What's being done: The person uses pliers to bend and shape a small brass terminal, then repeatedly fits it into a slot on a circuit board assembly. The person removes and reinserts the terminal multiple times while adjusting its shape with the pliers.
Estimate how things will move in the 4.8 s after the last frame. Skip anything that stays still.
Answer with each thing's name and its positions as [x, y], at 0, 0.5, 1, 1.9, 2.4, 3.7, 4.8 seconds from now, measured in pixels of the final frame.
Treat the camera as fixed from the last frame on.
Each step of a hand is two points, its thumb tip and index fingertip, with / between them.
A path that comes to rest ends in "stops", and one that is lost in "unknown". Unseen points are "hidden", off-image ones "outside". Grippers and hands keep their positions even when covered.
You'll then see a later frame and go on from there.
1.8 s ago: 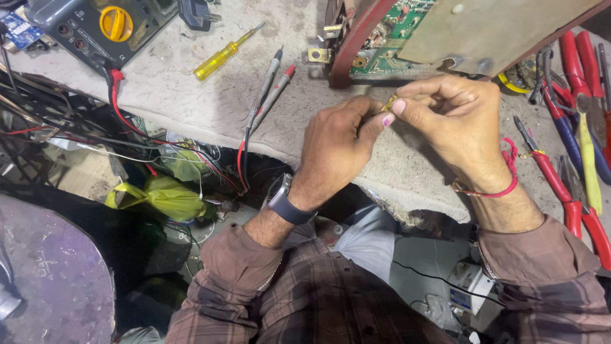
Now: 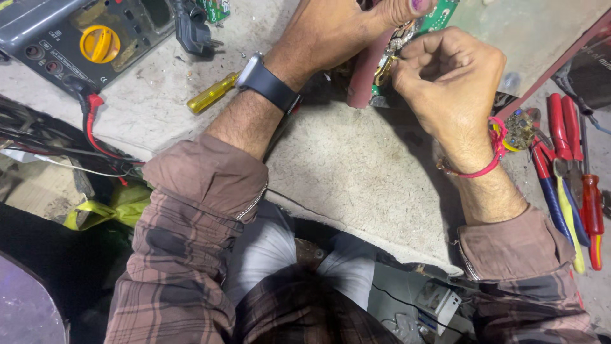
small brass terminal: [387, 69] [390, 56] [390, 60] [395, 50] [395, 50] [391, 52] [390, 57]
right hand: [405, 60]/[407, 58] [393, 58]/[416, 61] [401, 60]/[413, 56] [417, 55]/[417, 44] [417, 55]/[417, 42] [412, 55]/[413, 43] [405, 64]/[413, 54]

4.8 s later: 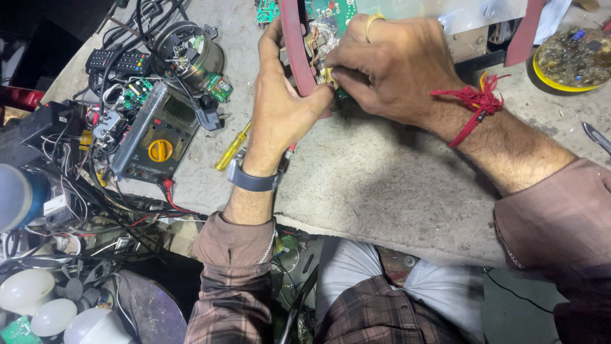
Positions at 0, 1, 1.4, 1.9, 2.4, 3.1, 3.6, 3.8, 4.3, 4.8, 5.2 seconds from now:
small brass terminal: [327, 75] [328, 83] [320, 89] [320, 85] [322, 84] [320, 82] [320, 81] [320, 81] [320, 82] [321, 80] [327, 77]
left hand: [327, 82]/[277, 11] [334, 83]/[254, 39] [334, 100]/[255, 70] [323, 135]/[324, 94] [321, 132]/[324, 90] [324, 130]/[322, 86] [326, 128]/[321, 83] [325, 129]/[321, 83] [323, 129]/[323, 84] [325, 131]/[325, 87] [325, 132]/[328, 82]
right hand: [339, 77]/[340, 66] [342, 81]/[323, 78] [334, 77]/[320, 73] [331, 77]/[318, 69] [333, 72]/[318, 68] [330, 70]/[314, 65] [328, 69]/[312, 67] [329, 70]/[315, 66] [329, 71]/[314, 67] [327, 69]/[316, 67] [338, 71]/[324, 65]

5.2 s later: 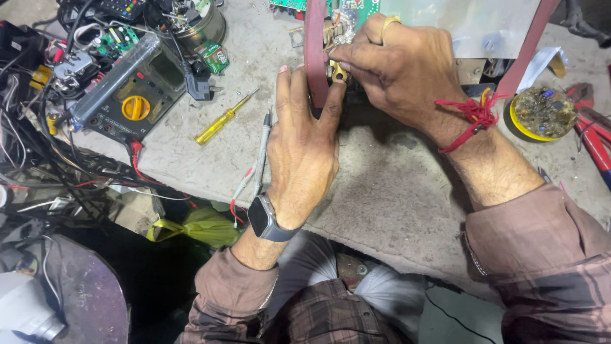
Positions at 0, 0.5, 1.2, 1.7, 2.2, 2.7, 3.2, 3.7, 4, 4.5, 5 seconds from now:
left hand: [323, 127]/[340, 76] [327, 128]/[342, 71] [323, 129]/[335, 81] [322, 127]/[332, 79] [327, 129]/[329, 82] [325, 129]/[328, 81] [330, 129]/[329, 78] [321, 130]/[330, 76] [318, 129]/[334, 77] [319, 127]/[334, 78] [326, 126]/[329, 77]
right hand: [351, 69]/[340, 59] [357, 64]/[344, 58] [346, 64]/[338, 58] [344, 63]/[342, 57] [347, 63]/[351, 60] [347, 65]/[352, 62] [351, 60]/[345, 52] [366, 51]/[357, 39] [367, 49]/[362, 44] [367, 50]/[363, 46] [363, 50]/[382, 56]

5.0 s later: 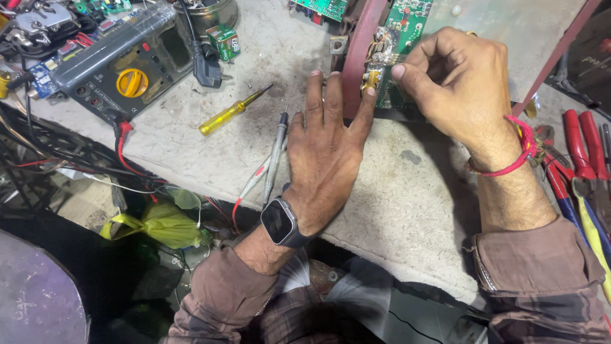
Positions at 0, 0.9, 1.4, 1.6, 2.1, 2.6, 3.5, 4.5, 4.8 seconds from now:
small brass terminal: [372, 78] [371, 80] [371, 81] [372, 82] [367, 100] [358, 119] [415, 221] [467, 217] [471, 214]
red-handled long-nose pliers: hidden hidden hidden hidden [586, 303] [586, 303] [586, 303] outside [518, 280]
left hand: [351, 133]/[369, 87] [354, 132]/[367, 85] [353, 128]/[365, 90] [351, 129]/[363, 92] [352, 156]/[358, 116] [376, 183]/[351, 129] [410, 227]/[412, 219] [448, 217]/[457, 209] [456, 216]/[461, 206]
right hand: [403, 66]/[418, 76] [400, 73]/[405, 67] [381, 82]/[391, 84] [379, 80]/[388, 87] [377, 101]/[384, 108] [365, 121]/[372, 128] [491, 265]/[489, 254] [597, 334]/[573, 316] [497, 285]/[525, 254]

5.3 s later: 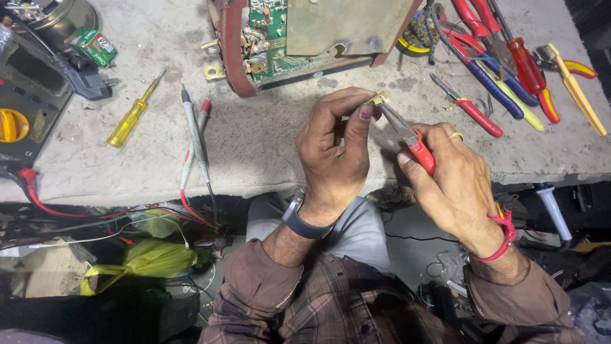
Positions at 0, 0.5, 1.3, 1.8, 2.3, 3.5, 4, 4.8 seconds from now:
small brass terminal: [379, 98] [376, 100] [368, 115] [384, 118] [384, 121] [384, 131] [379, 132] [385, 134]
red-handled long-nose pliers: [415, 145] [407, 144] [408, 151] [419, 150] [411, 151] [405, 159] [405, 165] [409, 168]
left hand: [368, 108]/[366, 103] [363, 111]/[364, 106] [352, 130]/[357, 115] [373, 130]/[373, 125] [375, 130]/[373, 133] [370, 139]/[369, 142] [367, 140]/[366, 147] [376, 143]/[372, 148]
right hand: [405, 160]/[415, 133] [396, 155]/[403, 125] [391, 164]/[415, 144] [399, 161]/[413, 142] [400, 159]/[400, 130] [390, 167]/[398, 150] [394, 176]/[398, 151] [393, 186]/[403, 169]

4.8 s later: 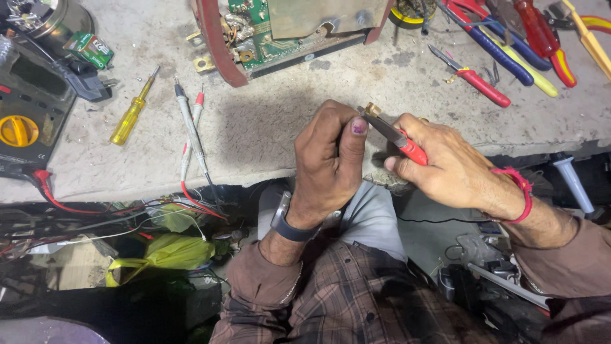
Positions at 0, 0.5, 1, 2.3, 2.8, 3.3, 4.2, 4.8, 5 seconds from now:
small brass terminal: [371, 110] [348, 105] hidden [353, 98] [342, 96] [332, 94] [341, 97] [348, 105] [340, 112]
red-handled long-nose pliers: [406, 145] [462, 110] [444, 94] [416, 129] [421, 125] [415, 118] [398, 133] [391, 139] [389, 145]
left hand: [362, 120]/[359, 126] [332, 108]/[339, 93] [360, 110]/[354, 103] [345, 109]/[343, 106] [353, 107]/[349, 80] [315, 86]/[324, 78] [323, 99]/[321, 77] [336, 115]/[333, 103] [338, 124]/[334, 101]
right hand: [389, 165]/[400, 147] [458, 123]/[456, 77] [480, 107]/[472, 48] [419, 143]/[433, 125] [433, 149]/[446, 118] [409, 138]/[427, 98] [382, 155]/[396, 111] [373, 152]/[390, 124] [367, 155]/[393, 139]

